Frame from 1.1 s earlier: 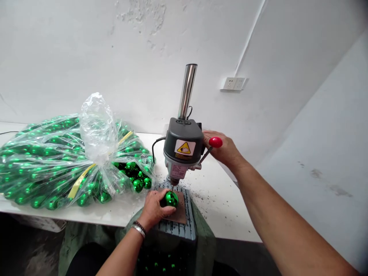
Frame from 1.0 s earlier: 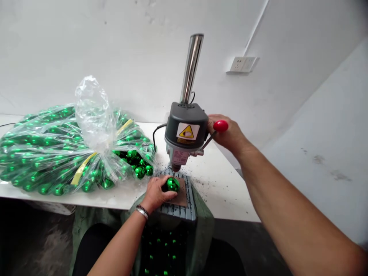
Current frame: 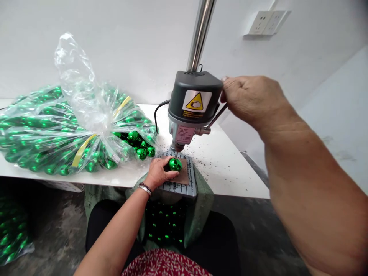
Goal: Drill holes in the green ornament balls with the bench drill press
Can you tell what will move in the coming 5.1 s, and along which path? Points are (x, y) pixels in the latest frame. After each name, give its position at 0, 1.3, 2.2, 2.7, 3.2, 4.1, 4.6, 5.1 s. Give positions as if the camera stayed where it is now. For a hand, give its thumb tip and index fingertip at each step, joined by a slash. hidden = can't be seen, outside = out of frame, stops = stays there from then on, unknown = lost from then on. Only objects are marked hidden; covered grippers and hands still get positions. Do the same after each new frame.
drill press lever with red knob: hidden (238, 132) (228, 151) (238, 108) stops
green ornament ball: (175, 166) (174, 165) (175, 165) (172, 167) (165, 227) hidden hidden hidden
green ornament ball: (141, 153) (141, 153) (141, 153) (141, 153) (141, 153) (164, 166) (167, 164) (169, 161)
left hand: (176, 173)/(174, 159) (176, 173)/(173, 158) (176, 173)/(174, 158) (173, 177)/(174, 162) (155, 163)/(157, 156) (163, 163)/(162, 159) (169, 169)/(170, 157) (171, 164)/(168, 154)

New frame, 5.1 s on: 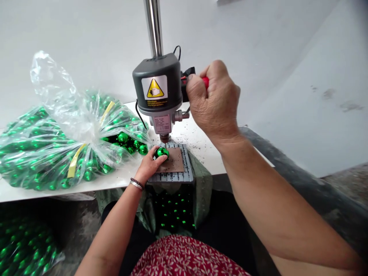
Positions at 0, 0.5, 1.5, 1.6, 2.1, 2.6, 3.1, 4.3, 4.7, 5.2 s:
drill press lever with red knob: (203, 84) (202, 84) (206, 120) (205, 125) (202, 141) (204, 89) (205, 87) (204, 85) (202, 84) (205, 95)
green ornament ball: (143, 150) (143, 150) (143, 150) (143, 150) (143, 150) (143, 150) (143, 149) (161, 155) (164, 156) (167, 156)
left hand: (165, 156)/(162, 148) (170, 160)/(166, 149) (172, 163)/(167, 149) (172, 163)/(167, 149) (173, 163)/(169, 151) (172, 166)/(168, 153) (143, 153)/(143, 145) (165, 156)/(162, 151) (168, 161)/(164, 152) (171, 162)/(164, 150)
right hand: (186, 77)/(200, 85) (185, 75)/(198, 84) (194, 113)/(197, 119) (193, 117)/(197, 123) (191, 137)/(194, 136) (191, 84)/(198, 95) (191, 80)/(199, 90) (189, 76)/(194, 85) (186, 76)/(200, 85) (191, 85)/(196, 93)

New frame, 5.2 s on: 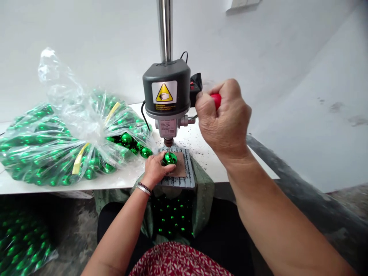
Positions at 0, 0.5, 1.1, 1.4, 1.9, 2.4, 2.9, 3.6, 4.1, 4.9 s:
drill press lever with red knob: (214, 101) (214, 125) (209, 146) (215, 98) (216, 91) (215, 90) (214, 91) (214, 90) (218, 104) (214, 135)
green ornament ball: (147, 153) (147, 153) (147, 153) (147, 153) (147, 153) (145, 159) (158, 161) (169, 161) stops
left hand: (173, 166)/(167, 153) (174, 167)/(168, 154) (174, 167)/(169, 156) (173, 168)/(170, 157) (148, 159)/(149, 152) (146, 157)/(146, 152) (163, 165)/(158, 155) (172, 168)/(170, 154) (175, 167)/(170, 152) (175, 167)/(172, 155)
right hand: (200, 91)/(204, 100) (203, 117)/(206, 124) (197, 139)/(202, 140) (199, 96)/(206, 106) (200, 88)/(209, 92) (199, 85)/(210, 91) (201, 82)/(205, 92) (199, 83)/(203, 92) (200, 94)/(204, 102) (202, 126)/(206, 129)

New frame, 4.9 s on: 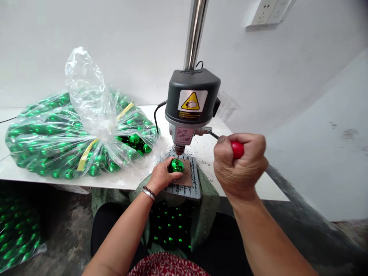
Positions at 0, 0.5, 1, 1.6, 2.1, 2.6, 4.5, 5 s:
drill press lever with red knob: (235, 149) (228, 159) (240, 119) (240, 104) (241, 104) (240, 102) (243, 119) (238, 144)
green ornament ball: (177, 166) (176, 166) (176, 167) (174, 225) hidden hidden hidden hidden
green ornament ball: hidden hidden hidden hidden hidden (163, 171) hidden (176, 166)
left hand: (180, 174)/(178, 161) (180, 174)/(178, 163) (180, 175)/(178, 163) (156, 164)/(157, 157) (151, 154)/(151, 147) (162, 171)/(165, 169) unknown
right hand: (222, 138)/(226, 141) (214, 148)/(220, 150) (224, 113)/(228, 121) (222, 97)/(231, 106) (222, 97)/(230, 105) (221, 95)/(232, 104) (226, 108)/(232, 114) (224, 133)/(230, 139)

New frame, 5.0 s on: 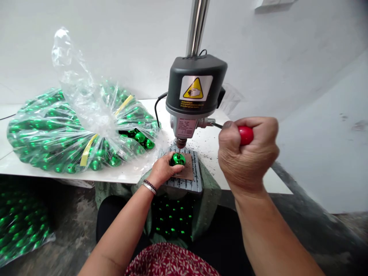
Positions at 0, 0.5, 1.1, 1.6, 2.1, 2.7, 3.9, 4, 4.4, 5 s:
drill press lever with red knob: (243, 135) (235, 148) (244, 129) (249, 98) (248, 99) (248, 100) (247, 104) (248, 109) (243, 130) (233, 148)
green ornament ball: (178, 160) (178, 161) (178, 161) (176, 207) hidden hidden hidden hidden hidden hidden
green ornament ball: hidden hidden hidden hidden hidden (162, 162) (177, 160) stops
left hand: (182, 167)/(178, 155) (182, 167)/(179, 158) (181, 168)/(180, 159) (166, 168)/(165, 156) (142, 143)/(141, 137) (165, 167)/(163, 157) (180, 167)/(177, 152) stops
right hand: (229, 124)/(235, 130) (221, 137)/(226, 139) (229, 119)/(233, 125) (230, 86)/(236, 96) (227, 90)/(236, 98) (230, 89)/(235, 98) (228, 93)/(234, 101) (229, 97)/(235, 104) (226, 119)/(231, 125) (218, 142)/(222, 143)

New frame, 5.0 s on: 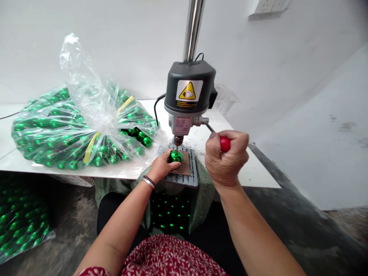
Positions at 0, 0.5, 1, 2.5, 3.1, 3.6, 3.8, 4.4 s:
drill press lever with red knob: (224, 143) (237, 102) (239, 103) (237, 102) (234, 102) (236, 102) (236, 104) (239, 116)
green ornament ball: hidden hidden hidden (168, 157) (170, 156) (174, 158) stops
left hand: (178, 164)/(174, 151) (176, 170)/(175, 159) (146, 143)/(148, 139) (173, 161)/(167, 153) (174, 160)/(170, 150) (176, 166)/(174, 151) stops
right hand: (211, 138)/(215, 139) (221, 92)/(227, 101) (221, 90)/(228, 101) (222, 91)/(225, 100) (220, 90)/(223, 97) (221, 90)/(224, 100) (219, 93)/(226, 102) (221, 109)/(225, 113)

